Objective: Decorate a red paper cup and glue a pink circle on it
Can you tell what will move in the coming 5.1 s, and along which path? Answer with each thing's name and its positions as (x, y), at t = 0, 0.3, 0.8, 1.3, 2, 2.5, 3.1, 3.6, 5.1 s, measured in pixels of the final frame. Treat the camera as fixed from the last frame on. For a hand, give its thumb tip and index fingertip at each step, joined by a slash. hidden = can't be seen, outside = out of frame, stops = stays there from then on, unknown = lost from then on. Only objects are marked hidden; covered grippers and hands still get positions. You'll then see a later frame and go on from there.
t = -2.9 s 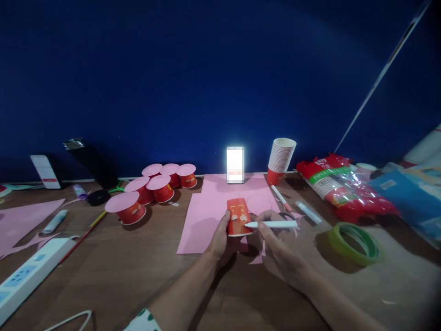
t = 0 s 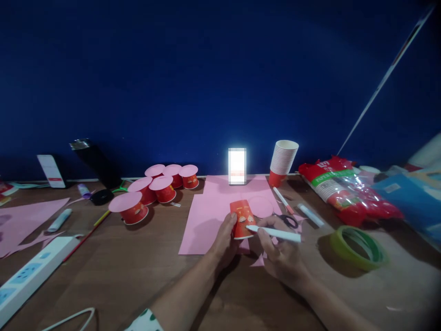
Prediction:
white marker pen: (274, 233) (273, 234) (276, 230) (276, 230) (279, 222) (279, 226) (274, 234) stops
right hand: (263, 229)/(259, 230) (260, 230)/(258, 232) (264, 226)/(263, 230) (264, 226)/(262, 230) (266, 216)/(266, 222) (265, 223)/(262, 221) (261, 230)/(257, 230) (261, 230)/(256, 229) (261, 226)/(259, 231)

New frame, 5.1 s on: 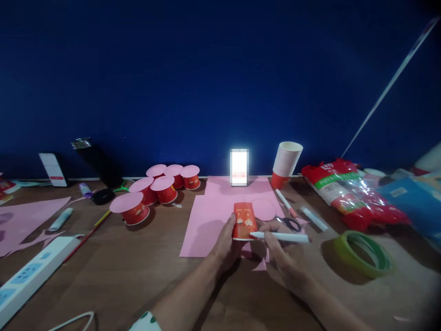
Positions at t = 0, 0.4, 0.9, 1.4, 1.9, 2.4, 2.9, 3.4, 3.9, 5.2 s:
white marker pen: (279, 236) (287, 228) (284, 232) (287, 232) (284, 234) (284, 233) (282, 231) stops
left hand: (236, 213)/(256, 221) (234, 213)/(250, 220) (230, 212)/(250, 222) (233, 212)/(245, 216) (237, 215)/(251, 219) (239, 215)/(254, 218) (241, 216)/(256, 221) stops
right hand: (265, 230)/(262, 235) (276, 219)/(274, 235) (271, 225)/(268, 231) (274, 226)/(270, 235) (271, 227)/(268, 233) (269, 227)/(267, 226) (270, 227)/(266, 225) (270, 227)/(264, 226) (271, 226)/(264, 224) (271, 226)/(263, 222)

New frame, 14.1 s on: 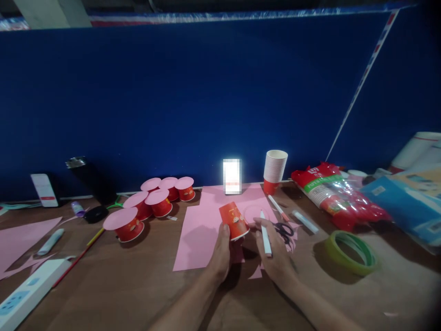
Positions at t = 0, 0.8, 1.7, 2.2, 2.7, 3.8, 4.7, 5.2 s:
red paper cup: (234, 221) (245, 225) (246, 227) (246, 228) hidden (247, 228) stops
white marker pen: (265, 235) (279, 230) (273, 230) (273, 230) (272, 230) stops
left hand: (228, 224)/(241, 223) (242, 233)/(245, 225) (245, 235)/(249, 227) (245, 234)/(249, 226) unknown
right hand: (259, 231)/(254, 221) (268, 227)/(263, 222) (264, 229)/(258, 225) stops

